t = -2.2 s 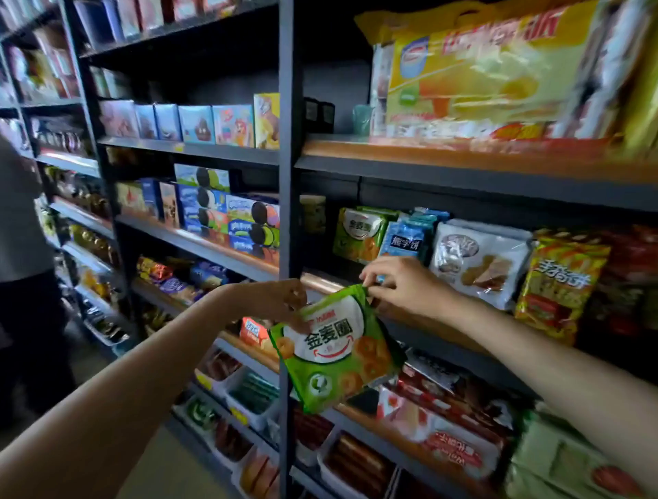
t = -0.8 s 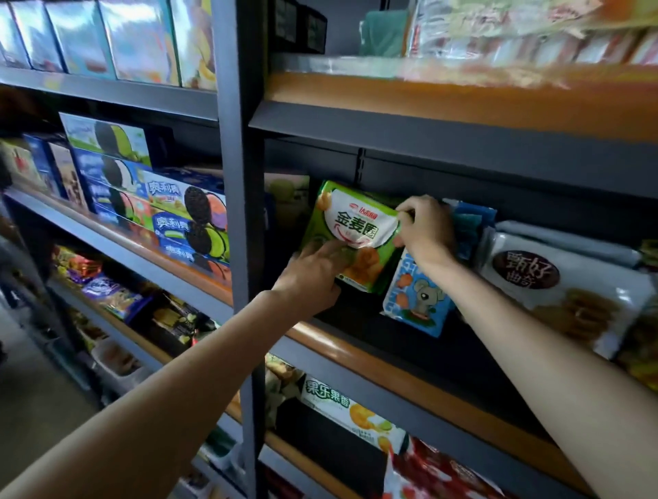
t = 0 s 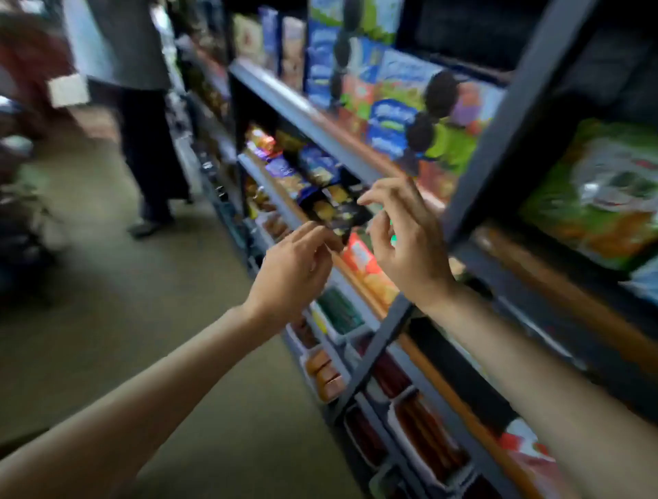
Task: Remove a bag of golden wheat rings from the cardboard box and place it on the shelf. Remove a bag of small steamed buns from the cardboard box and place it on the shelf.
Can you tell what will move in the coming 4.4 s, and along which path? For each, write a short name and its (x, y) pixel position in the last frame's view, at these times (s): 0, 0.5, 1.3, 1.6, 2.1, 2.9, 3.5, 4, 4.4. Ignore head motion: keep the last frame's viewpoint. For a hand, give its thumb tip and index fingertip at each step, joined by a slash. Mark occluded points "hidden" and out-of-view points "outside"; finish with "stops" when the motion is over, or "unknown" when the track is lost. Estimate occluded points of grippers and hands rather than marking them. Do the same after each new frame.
left hand: (325, 250)/(339, 250) outside outside outside unknown
right hand: (385, 212)/(364, 201) outside outside outside outside outside outside outside outside/(164, 486)

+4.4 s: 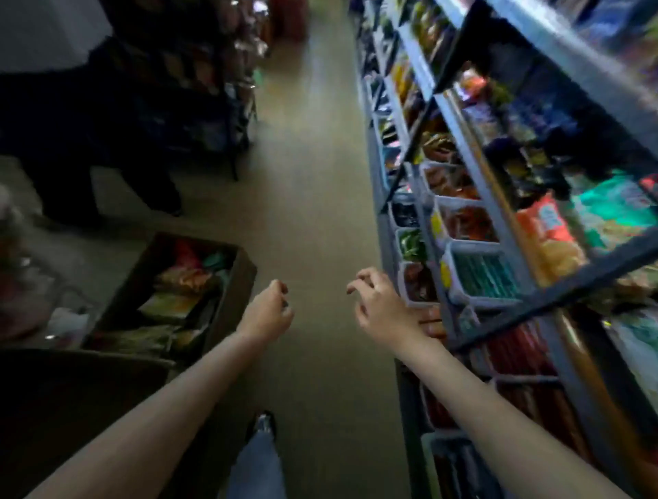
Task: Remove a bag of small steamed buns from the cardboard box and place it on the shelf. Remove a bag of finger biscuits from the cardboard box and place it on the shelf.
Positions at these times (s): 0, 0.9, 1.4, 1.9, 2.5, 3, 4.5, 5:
yellow and red striped bag of finger biscuits: (185, 279) (170, 280) (270, 208) outside hidden hidden hidden hidden
left hand: (290, 304)/(286, 290) (162, 293)/(152, 294) (266, 206)/(260, 206) outside unknown
right hand: (359, 303)/(348, 288) (178, 290)/(187, 264) (282, 204)/(298, 201) outside unknown

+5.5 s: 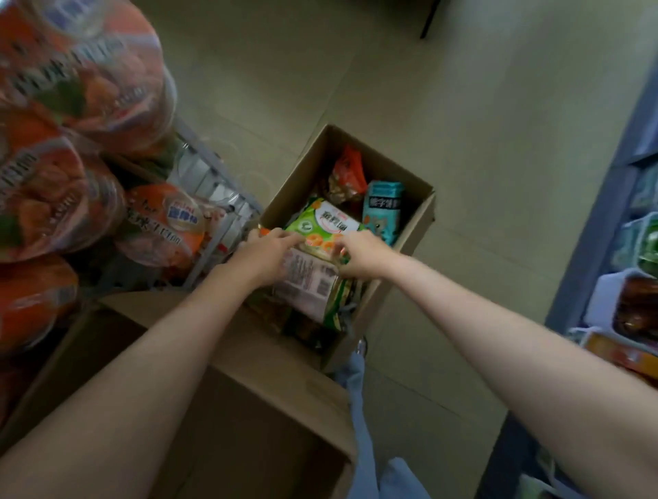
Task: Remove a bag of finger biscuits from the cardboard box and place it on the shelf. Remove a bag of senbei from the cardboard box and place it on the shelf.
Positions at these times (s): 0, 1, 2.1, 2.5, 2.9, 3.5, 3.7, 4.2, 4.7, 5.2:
clear bag of senbei rice crackers: (327, 281) (327, 281) (327, 281) (327, 281) (327, 281) (327, 281) (327, 281) (327, 281) (327, 281) (317, 273)

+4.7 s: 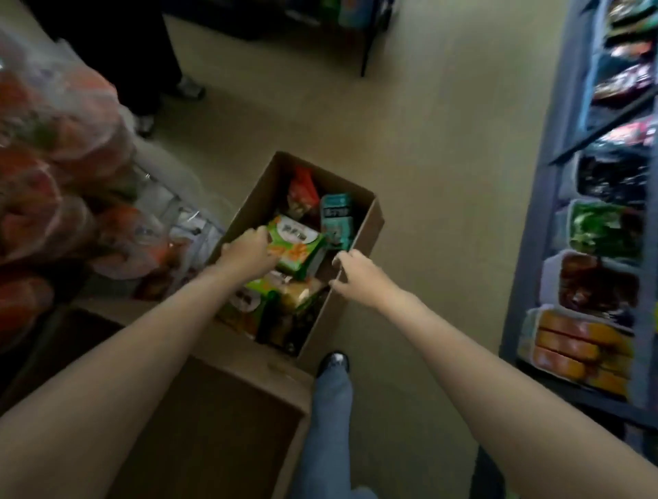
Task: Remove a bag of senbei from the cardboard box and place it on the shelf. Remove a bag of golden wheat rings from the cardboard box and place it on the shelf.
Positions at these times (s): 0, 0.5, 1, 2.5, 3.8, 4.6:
clear bag of senbei rice crackers: (296, 291) (278, 281) (358, 230) hidden hidden hidden
left hand: (274, 254)/(265, 240) (258, 278)/(257, 270) (371, 201)/(353, 232) unknown
right hand: (329, 280)/(334, 265) (292, 295)/(288, 282) (374, 239)/(378, 235) unknown

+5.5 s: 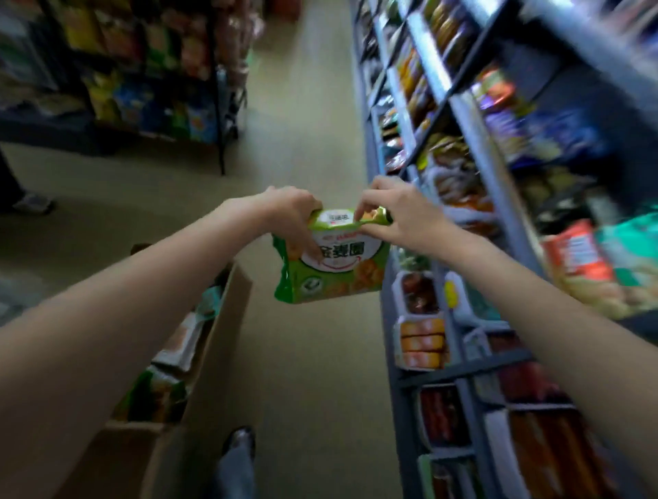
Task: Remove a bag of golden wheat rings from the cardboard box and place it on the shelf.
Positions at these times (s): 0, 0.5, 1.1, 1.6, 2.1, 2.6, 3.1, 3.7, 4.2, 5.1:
green bag of golden wheat rings: (333, 257) hidden outside outside outside hidden hidden hidden hidden hidden
green bag of golden wheat rings: (115, 373) (115, 373) (115, 373) (115, 373) (115, 373) (115, 373) (115, 373) (184, 259) (510, 253) outside
left hand: (320, 260)/(312, 231) outside outside outside outside (237, 343)/(231, 330) (115, 329)/(121, 320) (147, 288)/(151, 243) (497, 253)/(484, 223) outside

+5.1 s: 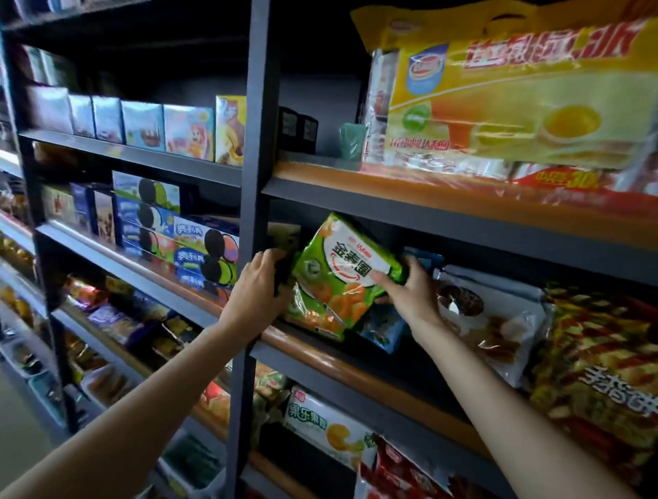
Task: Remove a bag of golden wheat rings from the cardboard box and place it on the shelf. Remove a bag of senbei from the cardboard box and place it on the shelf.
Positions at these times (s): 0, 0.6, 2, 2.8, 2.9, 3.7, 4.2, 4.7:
green bag of golden wheat rings: (339, 278) (302, 305) stops
clear bag of senbei rice crackers: hidden hidden hidden outside outside (328, 310) (367, 318) outside
left hand: (284, 287)/(281, 255) (274, 326)/(275, 298) unknown
right hand: (371, 272)/(386, 259) (351, 279)/(347, 271) unknown

